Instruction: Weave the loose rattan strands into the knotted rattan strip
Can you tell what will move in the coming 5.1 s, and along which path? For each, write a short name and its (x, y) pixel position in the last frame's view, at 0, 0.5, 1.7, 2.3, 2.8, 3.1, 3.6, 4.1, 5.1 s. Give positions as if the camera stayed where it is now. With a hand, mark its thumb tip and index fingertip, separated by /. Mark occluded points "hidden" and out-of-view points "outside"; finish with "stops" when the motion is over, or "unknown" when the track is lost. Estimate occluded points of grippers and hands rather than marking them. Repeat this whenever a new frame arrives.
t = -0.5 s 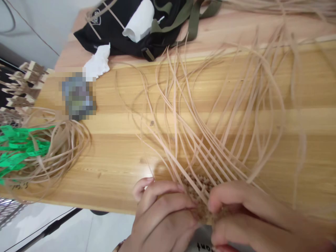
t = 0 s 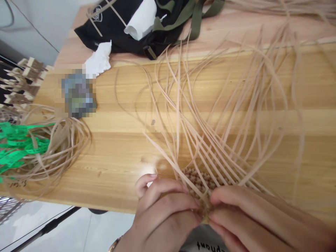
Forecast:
knotted rattan strip with loose strands: (216, 200) hidden (234, 208) (236, 209) (235, 209) (236, 210) (234, 211) (231, 208) (230, 210)

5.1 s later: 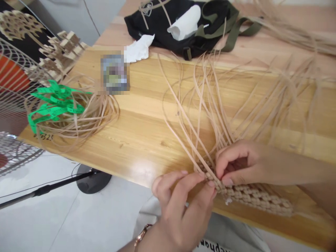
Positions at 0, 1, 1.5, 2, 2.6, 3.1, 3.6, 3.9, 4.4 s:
knotted rattan strip with loose strands: (243, 194) (256, 204) (253, 203) (254, 203) (251, 202) (250, 202) (247, 197) (245, 197) (243, 196)
left hand: (205, 186)/(213, 186) (216, 190)/(226, 188) (216, 189)/(227, 187) (217, 189)/(227, 187) (216, 189)/(225, 185) (216, 187)/(223, 184) (218, 188)/(226, 185) (218, 188)/(227, 189) (220, 190)/(225, 189)
right hand: (221, 185)/(218, 184) (229, 196)/(229, 189) (230, 190)/(227, 189) (232, 188)/(227, 188) (225, 186)/(224, 187) (227, 182)/(225, 189) (229, 186)/(231, 196) (223, 185)/(226, 198) (225, 187)/(230, 199)

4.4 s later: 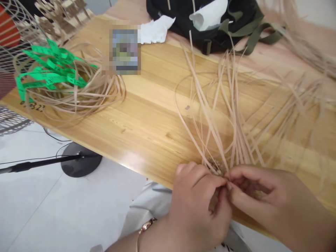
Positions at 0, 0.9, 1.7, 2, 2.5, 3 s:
knotted rattan strip with loose strands: (246, 196) (242, 196) (242, 197) (242, 198) (244, 203) (246, 204)
left hand: (223, 187)/(229, 187) (216, 189)/(226, 193) (213, 189)/(221, 192) (213, 188)/(221, 191) (213, 188)/(222, 191) (215, 187)/(224, 188)
right hand: (227, 186)/(230, 198) (224, 186)/(225, 197) (223, 190)/(225, 196) (220, 189)/(222, 194) (225, 184)/(222, 193) (227, 182)/(224, 192)

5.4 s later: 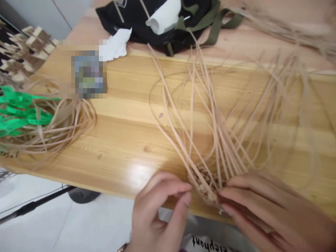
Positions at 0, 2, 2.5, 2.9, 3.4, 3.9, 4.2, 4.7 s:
knotted rattan strip with loose strands: hidden (233, 194) (233, 196) (233, 198) (233, 201) (234, 206) (235, 206) (232, 206)

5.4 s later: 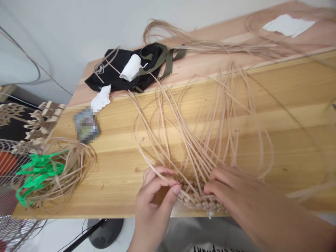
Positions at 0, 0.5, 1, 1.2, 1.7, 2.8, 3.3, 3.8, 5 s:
left hand: (176, 185)/(179, 188) (176, 183)/(178, 186) (173, 181)/(175, 186) (173, 181)/(175, 187) (174, 181)/(177, 186) (176, 178)/(180, 180) (180, 173)/(186, 175) (174, 164)/(178, 167) (169, 166)/(175, 164)
right hand: (230, 205)/(212, 203) (230, 202)/(219, 208) (231, 201)/(219, 209) (230, 201)/(220, 209) (231, 197)/(220, 207) (193, 177)/(192, 188) (185, 185)/(188, 191) (187, 189)/(192, 196) (198, 202)/(196, 201)

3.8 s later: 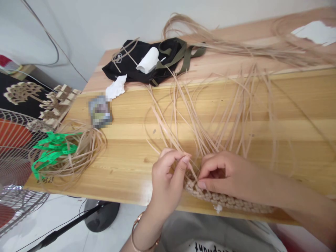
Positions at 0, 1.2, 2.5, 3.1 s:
left hand: (187, 158)/(191, 162) (181, 159)/(187, 158) (208, 208)/(205, 206) (206, 205)/(203, 201)
right hand: (198, 184)/(202, 192) (208, 198)/(206, 198) (211, 202)/(219, 206) (209, 195)/(216, 202)

